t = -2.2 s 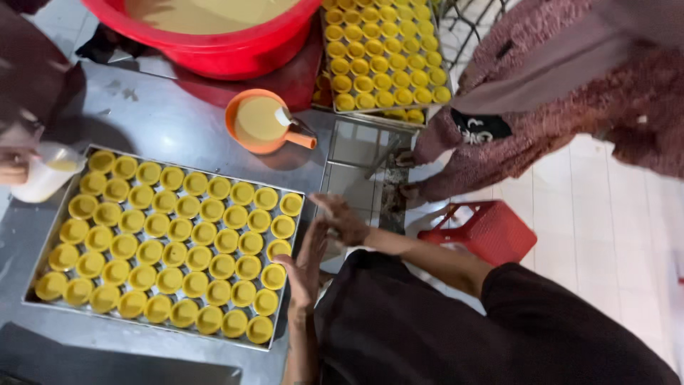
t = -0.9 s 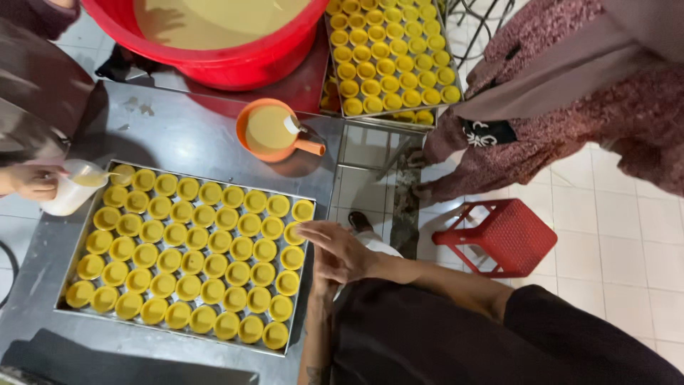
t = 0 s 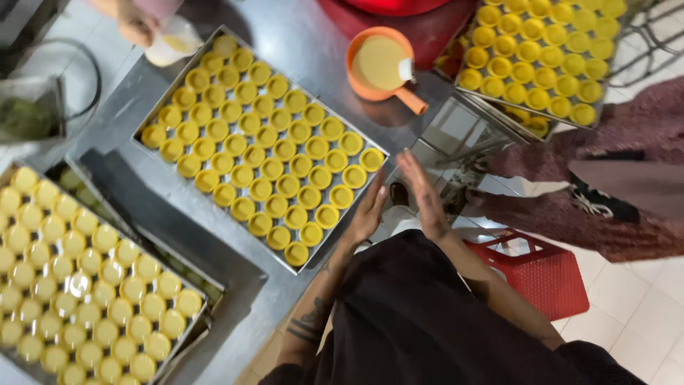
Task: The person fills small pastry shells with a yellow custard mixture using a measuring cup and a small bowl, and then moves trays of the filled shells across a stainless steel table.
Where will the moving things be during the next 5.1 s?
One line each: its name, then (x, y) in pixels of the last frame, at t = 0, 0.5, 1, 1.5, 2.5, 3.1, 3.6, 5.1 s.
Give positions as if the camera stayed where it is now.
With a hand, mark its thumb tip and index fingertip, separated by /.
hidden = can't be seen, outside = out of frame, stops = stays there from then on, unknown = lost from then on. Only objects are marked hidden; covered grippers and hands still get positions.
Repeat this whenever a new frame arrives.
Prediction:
orange plastic bowl with handle: (382, 64) (382, 64) (382, 64) (382, 64) (376, 65) (377, 69) (374, 65) outside
white measuring cup with metal handle: (408, 74) (408, 74) (408, 74) (408, 74) (408, 79) (410, 66) (416, 41) outside
left hand: (389, 190)/(386, 170) (361, 204)/(395, 190) (371, 206)/(379, 200) (370, 208)/(375, 201) (403, 94)/(398, 105) (384, 82)/(400, 97) (390, 77)/(401, 94) outside
right hand: (426, 192)/(407, 151) (400, 207)/(400, 170) (406, 195)/(412, 173) (428, 199)/(431, 191) (414, 93)/(417, 84) (428, 74)/(427, 79) (438, 53)/(431, 61) outside/(489, 2)

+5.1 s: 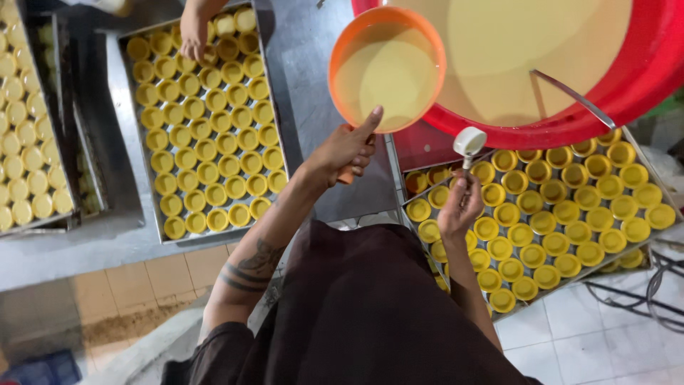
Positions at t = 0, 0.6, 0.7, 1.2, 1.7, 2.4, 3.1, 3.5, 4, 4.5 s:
orange plastic bowl with handle: (387, 71) (345, 102) (340, 106) (320, 136) (321, 162) (336, 151) stops
white measuring cup with metal handle: (468, 151) (448, 147) (443, 146) (435, 149) (415, 154) (411, 142) (391, 151) (383, 153) stops
left hand: (382, 104)/(369, 142) (362, 123)/(356, 158) (357, 127)/(351, 160) (346, 150)/(341, 181) (346, 168)/(337, 202) (345, 172)/(344, 196) stops
right hand: (462, 180)/(453, 176) (458, 173)/(449, 169) (455, 169)/(444, 167) (453, 169)/(443, 168) (438, 168)/(433, 165) (430, 168)/(422, 165) (415, 175)/(409, 175) (410, 173)/(403, 173) stops

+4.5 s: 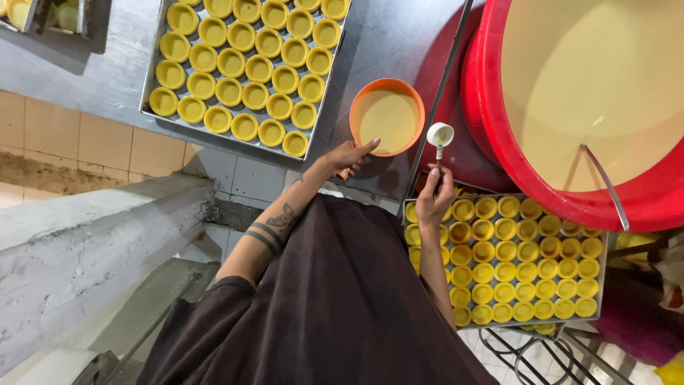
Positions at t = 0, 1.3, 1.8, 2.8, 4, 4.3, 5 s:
white measuring cup with metal handle: (440, 142) (424, 128) (407, 104) (406, 95) (406, 101) (408, 103) (437, 114)
left hand: (381, 139)/(365, 158) (378, 136)/(364, 155) (386, 139)/(377, 151) (384, 148)/(375, 159) (381, 142)/(368, 156) (382, 143)/(369, 156) (378, 141)/(365, 161)
right hand: (437, 172)/(429, 168) (428, 156)/(418, 153) (413, 136)/(402, 130) (409, 128)/(399, 123) (410, 135)/(398, 129) (412, 138)/(401, 131) (433, 148)/(421, 142)

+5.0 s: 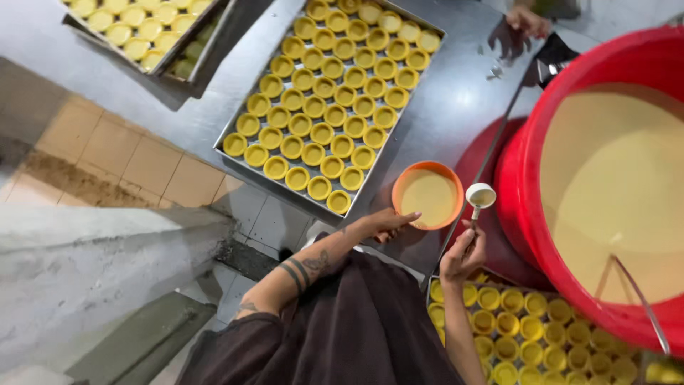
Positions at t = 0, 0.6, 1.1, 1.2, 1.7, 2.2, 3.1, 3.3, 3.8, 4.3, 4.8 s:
orange plastic bowl with handle: (427, 196) (433, 198) (478, 183) (503, 176) (648, 172) (655, 185) (654, 174) (654, 173) (673, 174) (657, 170) (648, 170)
white measuring cup with metal handle: (479, 202) (490, 234) (514, 282) (532, 286) (586, 298) (589, 309) (588, 310) (589, 312) (589, 306) (590, 304) (597, 296)
left hand: (418, 215)/(402, 231) (415, 216)/(391, 224) (452, 201)/(422, 203) (474, 196)/(439, 195) (615, 190)/(570, 188) (626, 198)/(586, 194) (635, 184)/(593, 186) (635, 184)/(591, 185) (649, 187)/(600, 186) (634, 183)/(588, 186) (621, 183)/(576, 188)
right hand: (472, 230)/(460, 223) (473, 259)/(467, 249) (488, 299)/(477, 286) (507, 304)/(496, 289) (558, 315)/(554, 302) (564, 325)/(560, 311) (564, 324)/(557, 311) (563, 327)/(558, 312) (563, 322)/(557, 308) (566, 320)/(556, 308) (569, 313)/(563, 299)

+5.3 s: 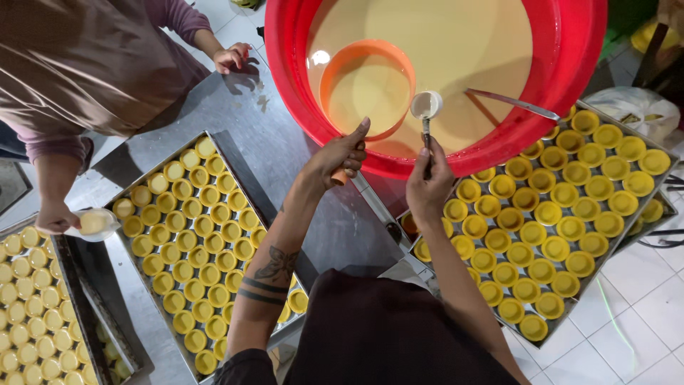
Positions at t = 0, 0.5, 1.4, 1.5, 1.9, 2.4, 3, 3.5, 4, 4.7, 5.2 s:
orange plastic bowl with handle: (367, 91) (368, 90) (367, 92) (366, 92) (363, 98) (333, 140) (304, 212) (321, 217) (322, 218) (324, 216) (316, 221)
white measuring cup with metal handle: (425, 113) (418, 122) (443, 103) (439, 106) (422, 119) (440, 148) (358, 225) (339, 238) (344, 247) (344, 246) (341, 251)
left hand: (368, 116)/(361, 146) (369, 115)/(362, 146) (368, 118)/(360, 148) (367, 119)/(360, 148) (363, 128)/(356, 156) (337, 176)/(329, 205) (311, 239)/(305, 261) (325, 239)/(320, 255) (322, 240)/(322, 255) (321, 251)/(317, 248) (313, 256)/(301, 245)
right hand: (427, 150)/(422, 134) (423, 151)/(421, 137) (437, 143)/(439, 125) (439, 141)/(438, 124) (427, 153)/(420, 139) (446, 188)/(436, 173) (378, 250)/(374, 242) (355, 254)/(354, 248) (348, 259)/(350, 254) (343, 261)/(352, 253) (346, 272)/(365, 254)

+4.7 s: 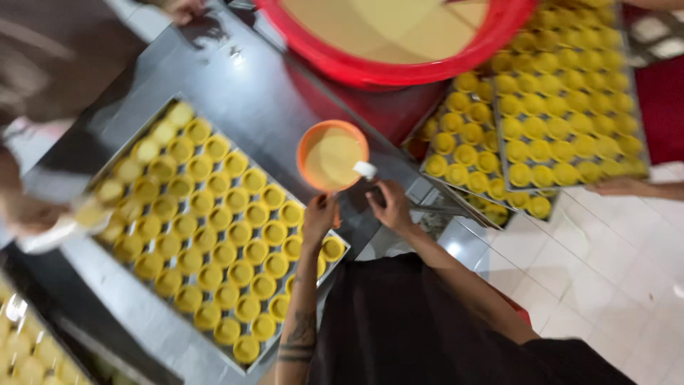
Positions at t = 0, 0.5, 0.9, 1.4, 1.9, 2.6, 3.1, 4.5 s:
left hand: (340, 191)/(330, 196) (336, 196)/(316, 193) (342, 196)/(308, 188) (449, 210)/(476, 211) (567, 281)/(564, 238) (551, 219)/(582, 223) (437, 220)/(436, 223) (450, 222)/(439, 201)
right hand: (367, 193)/(373, 183) (375, 200)/(389, 176) (396, 206)/(410, 185) (490, 260)/(491, 220) (570, 231)/(523, 218) (530, 250)/(551, 222) (476, 223)/(479, 201) (512, 200)/(462, 202)

